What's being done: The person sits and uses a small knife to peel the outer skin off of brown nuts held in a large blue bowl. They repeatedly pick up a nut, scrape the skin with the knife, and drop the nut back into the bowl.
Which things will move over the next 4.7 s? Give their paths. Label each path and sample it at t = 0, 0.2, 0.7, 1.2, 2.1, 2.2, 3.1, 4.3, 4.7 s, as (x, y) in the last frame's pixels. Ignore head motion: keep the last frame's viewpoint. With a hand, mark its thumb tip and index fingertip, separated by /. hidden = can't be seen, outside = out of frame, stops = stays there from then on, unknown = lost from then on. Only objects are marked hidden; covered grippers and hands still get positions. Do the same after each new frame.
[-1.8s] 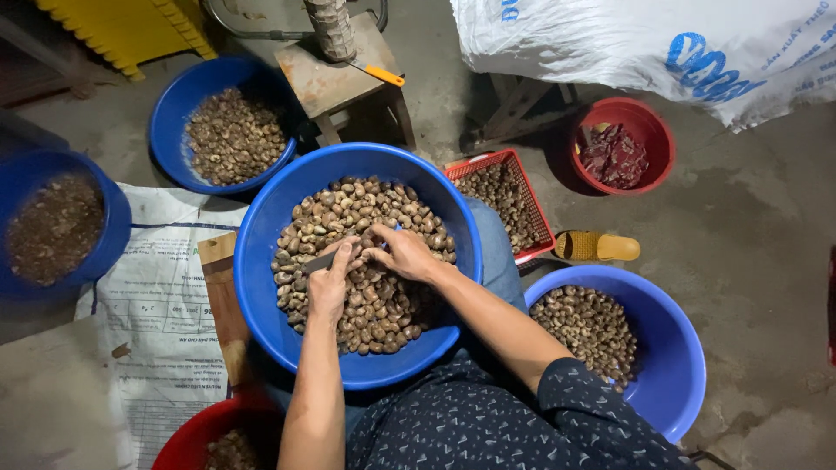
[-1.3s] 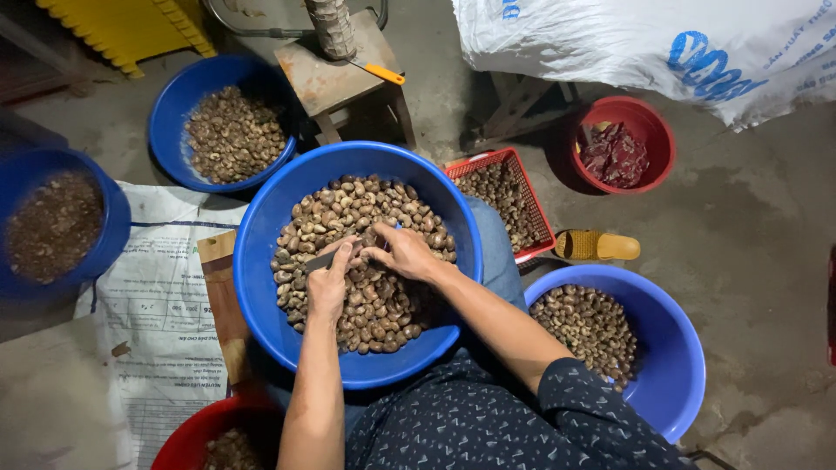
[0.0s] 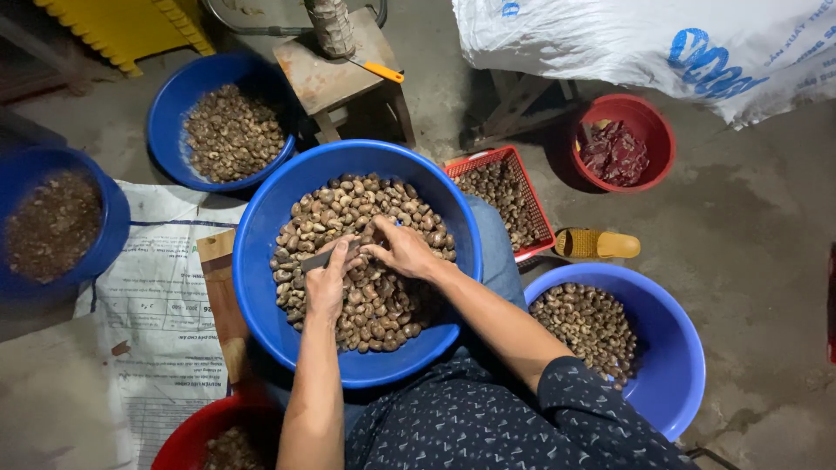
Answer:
small dark knife: (324, 258) (324, 259) (324, 260) (325, 261) (330, 260) (330, 260) (334, 263) hidden (320, 315)
left hand: (344, 242)/(352, 236) (344, 243)/(351, 238) (347, 243)/(354, 237) (349, 243)/(355, 236) (354, 242)/(359, 236) (353, 242)/(357, 235) (347, 249)/(351, 244) (336, 303)/(341, 295) (327, 301)/(328, 294)
right hand: (368, 250)/(374, 233) (369, 251)/(371, 232) (367, 250)/(373, 234) (365, 245)/(372, 236) (369, 252)/(376, 237) (369, 252)/(376, 237) (375, 233)/(380, 225) (451, 272)/(457, 256) (399, 299)/(401, 286)

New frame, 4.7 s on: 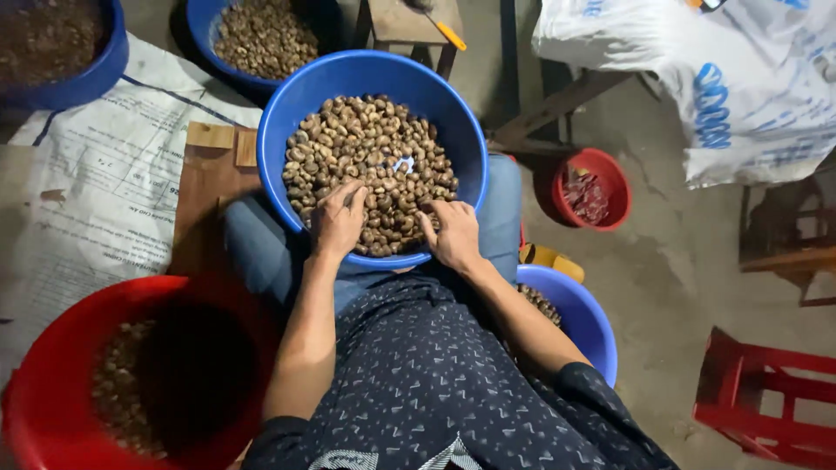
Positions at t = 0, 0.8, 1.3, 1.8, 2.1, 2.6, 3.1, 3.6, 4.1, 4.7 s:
small dark knife: (350, 198) (342, 204) (351, 175) (364, 188) (362, 196) (365, 203) (368, 161) (372, 157) (348, 162) (355, 159)
left hand: (364, 187)/(364, 183) (362, 191)/(358, 188) (386, 167)/(377, 189) (377, 180)/(377, 178) (376, 187)/(375, 184) (379, 195)/(378, 193) (392, 147)/(390, 149) (399, 146)/(403, 146) (376, 150)/(378, 152) (386, 152)/(385, 152)
right hand: (419, 215)/(424, 206) (384, 200)/(378, 187) (387, 190)/(377, 183) (381, 209)/(378, 204) (386, 220)/(384, 221) (382, 235)/(380, 232) (397, 157)/(391, 155) (400, 157)/(393, 152) (397, 148)/(391, 146) (396, 163)/(398, 153)

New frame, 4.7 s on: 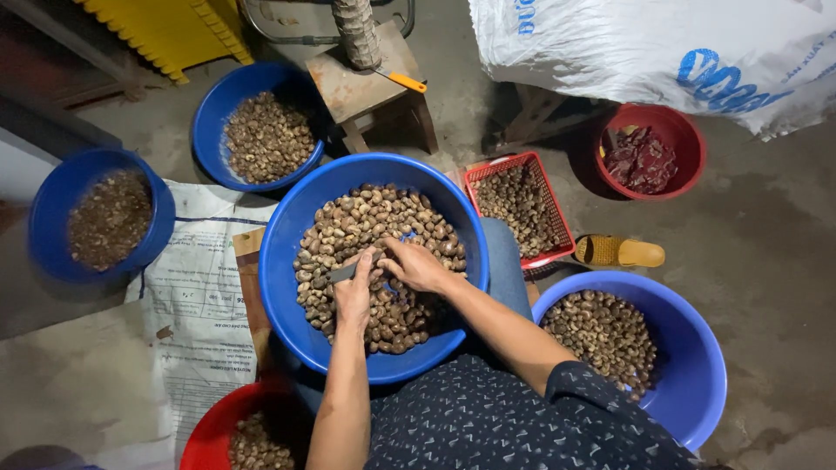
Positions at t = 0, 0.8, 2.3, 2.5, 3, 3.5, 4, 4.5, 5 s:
right hand: (380, 263)/(381, 248) (381, 259)/(376, 243) (382, 258)/(381, 245) (382, 260)/(383, 247) (381, 261)/(381, 245) (380, 258)/(379, 246) (388, 244)/(376, 244) stops

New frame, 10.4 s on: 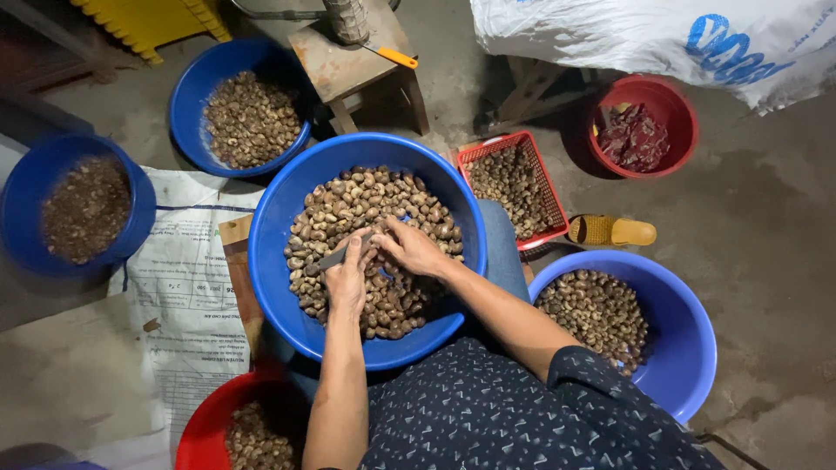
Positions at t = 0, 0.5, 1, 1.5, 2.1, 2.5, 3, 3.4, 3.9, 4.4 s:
brown nut: (370, 234) (370, 234) (370, 232) (373, 230) (426, 212) (565, 275) hidden hidden hidden hidden
left hand: (357, 238)/(364, 231) (356, 237)/(363, 229) (359, 237)/(365, 230) (356, 237)/(362, 231) (362, 240)/(362, 236) (361, 237)/(364, 232) (360, 239)/(363, 231) (342, 239)/(347, 231) (349, 236)/(351, 229) (355, 236)/(361, 233)
right hand: (373, 239)/(379, 232) (374, 237)/(372, 233) (374, 235)/(374, 229) (379, 229)/(378, 229) (427, 212)/(425, 209) (571, 257)/(569, 266) (563, 228)/(566, 222) (381, 267)/(368, 244) (377, 236)/(375, 227) (373, 234)/(371, 221)

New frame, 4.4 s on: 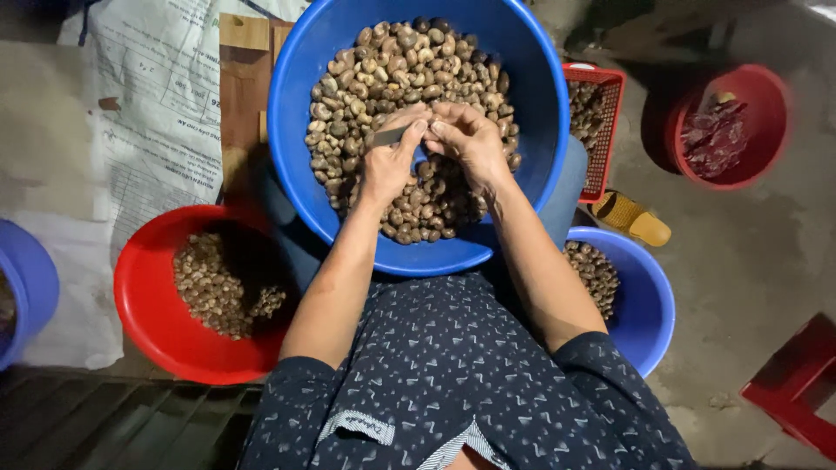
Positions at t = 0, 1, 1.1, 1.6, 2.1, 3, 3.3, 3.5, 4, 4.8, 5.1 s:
left hand: (422, 123)/(428, 120) (412, 122)/(421, 116) (412, 120)/(417, 114) (417, 117)/(419, 112) (418, 120)/(423, 113) (421, 120)/(426, 110) (422, 121)/(424, 112) (414, 112)/(418, 103) (417, 119)/(421, 111) stops

